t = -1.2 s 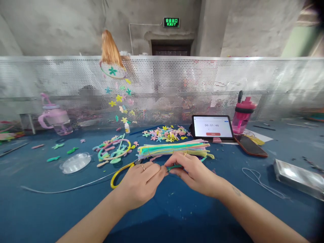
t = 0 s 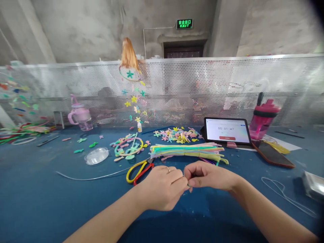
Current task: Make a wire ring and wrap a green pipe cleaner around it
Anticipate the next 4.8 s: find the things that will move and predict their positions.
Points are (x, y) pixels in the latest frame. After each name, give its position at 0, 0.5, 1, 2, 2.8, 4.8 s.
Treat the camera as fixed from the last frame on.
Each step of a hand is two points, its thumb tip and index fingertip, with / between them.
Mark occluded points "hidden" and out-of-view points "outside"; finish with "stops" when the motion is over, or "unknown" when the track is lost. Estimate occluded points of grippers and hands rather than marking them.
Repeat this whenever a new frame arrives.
thin silver wire ring: (181, 174) (170, 177) (172, 172) (179, 170) hidden (190, 166)
green pipe cleaner: (210, 177) (203, 185) (213, 175) (215, 177) (221, 172) (221, 174)
left hand: (185, 188)/(180, 189) (176, 192)/(178, 195) (179, 203)/(180, 202) (181, 176)/(180, 180) (188, 175)/(188, 179) (193, 180)/(193, 184)
right hand: (190, 186)/(190, 188) (182, 191)/(183, 191) (188, 202)/(186, 200) (187, 175)/(189, 177) (198, 175)/(196, 175) unknown

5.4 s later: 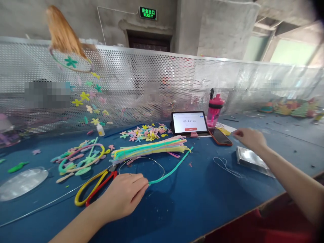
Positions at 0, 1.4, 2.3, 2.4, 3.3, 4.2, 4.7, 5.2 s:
green pipe cleaner: (174, 170) (172, 170) (170, 174) (170, 173) (158, 169) (149, 165) (146, 167) (146, 171)
left hand: (145, 187)/(145, 191) (144, 187)/(143, 192) (143, 189)/(142, 193) (142, 188)/(143, 191) (126, 176)/(128, 182) (120, 175)/(125, 176) (116, 182)/(124, 178) (115, 183)/(123, 179)
right hand: (234, 136)/(235, 137) (214, 129)/(214, 128) unknown

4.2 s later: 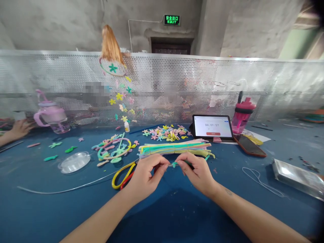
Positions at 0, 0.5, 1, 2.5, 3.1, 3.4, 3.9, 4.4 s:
thin silver wire ring: hidden hidden hidden (169, 176) (172, 170) (173, 169) (170, 165) (175, 163)
green pipe cleaner: (192, 161) (191, 162) (191, 166) (203, 184) (206, 179) (211, 173) (211, 169) (192, 155)
left hand: (167, 166)/(170, 168) (164, 170)/(171, 168) (164, 171)/(171, 169) (171, 190)/(175, 195) (179, 183)/(177, 189) (178, 181)/(177, 190) (177, 176)/(176, 183) (172, 162)/(168, 170)
right hand: (178, 162)/(177, 166) (177, 163)/(174, 165) (175, 166)/(173, 168) (182, 191)/(180, 191) (180, 182)/(181, 182) (181, 184)/(181, 182) (182, 172)/(182, 174) (178, 166)/(177, 158)

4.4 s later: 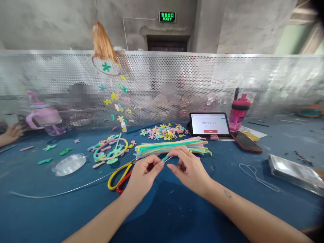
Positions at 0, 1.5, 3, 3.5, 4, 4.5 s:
thin silver wire ring: (167, 163) hidden (181, 165) (182, 166) (162, 164) (157, 163)
left hand: (164, 162)/(161, 170) (164, 169)/(160, 180) (163, 174)/(165, 180) (164, 174)/(166, 181) (160, 174)/(166, 177) (161, 173)/(166, 178)
right hand: (171, 166)/(170, 158) (176, 171)/(166, 171) (178, 176)/(169, 174) (180, 179)/(170, 174) (175, 170)/(167, 172) (175, 167)/(167, 169)

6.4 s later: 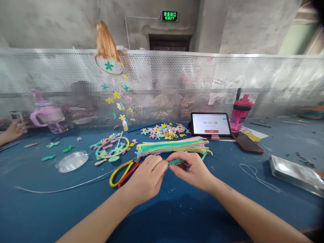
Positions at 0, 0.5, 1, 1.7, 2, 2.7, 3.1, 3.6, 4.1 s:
green pipe cleaner: (190, 160) (189, 162) (194, 165) (201, 165) (201, 165) (204, 166) (204, 166) (197, 166) (198, 167)
right hand: (171, 167)/(167, 164) (173, 169)/(171, 166) (176, 171)/(172, 168) (178, 169)/(180, 175) (180, 169)/(180, 176) (179, 168)/(181, 177) (178, 169)/(178, 175) (179, 173)/(175, 172) (178, 173)/(175, 173)

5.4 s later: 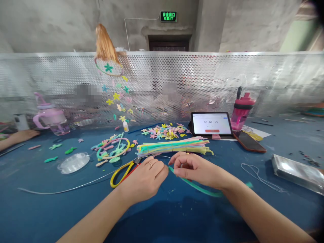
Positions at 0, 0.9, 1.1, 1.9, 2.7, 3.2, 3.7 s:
thin silver wire ring: (162, 163) (169, 165) (167, 165) (166, 165) (166, 164) (164, 162) (168, 164)
green pipe cleaner: (207, 192) (199, 203) (199, 201) (199, 203) (194, 208) (187, 221) (164, 214)
left hand: (160, 172)/(164, 173) (159, 170)/(164, 172) (162, 170)/(163, 175) (176, 172)/(174, 183) (175, 168)/(175, 182) (174, 171)/(175, 182) (173, 168)/(174, 178)
right hand: (174, 173)/(179, 176) (173, 167)/(168, 161) (174, 167)/(167, 166) (175, 166)/(169, 161) (176, 167)/(168, 162) (180, 161)/(172, 162) (179, 158)/(175, 160)

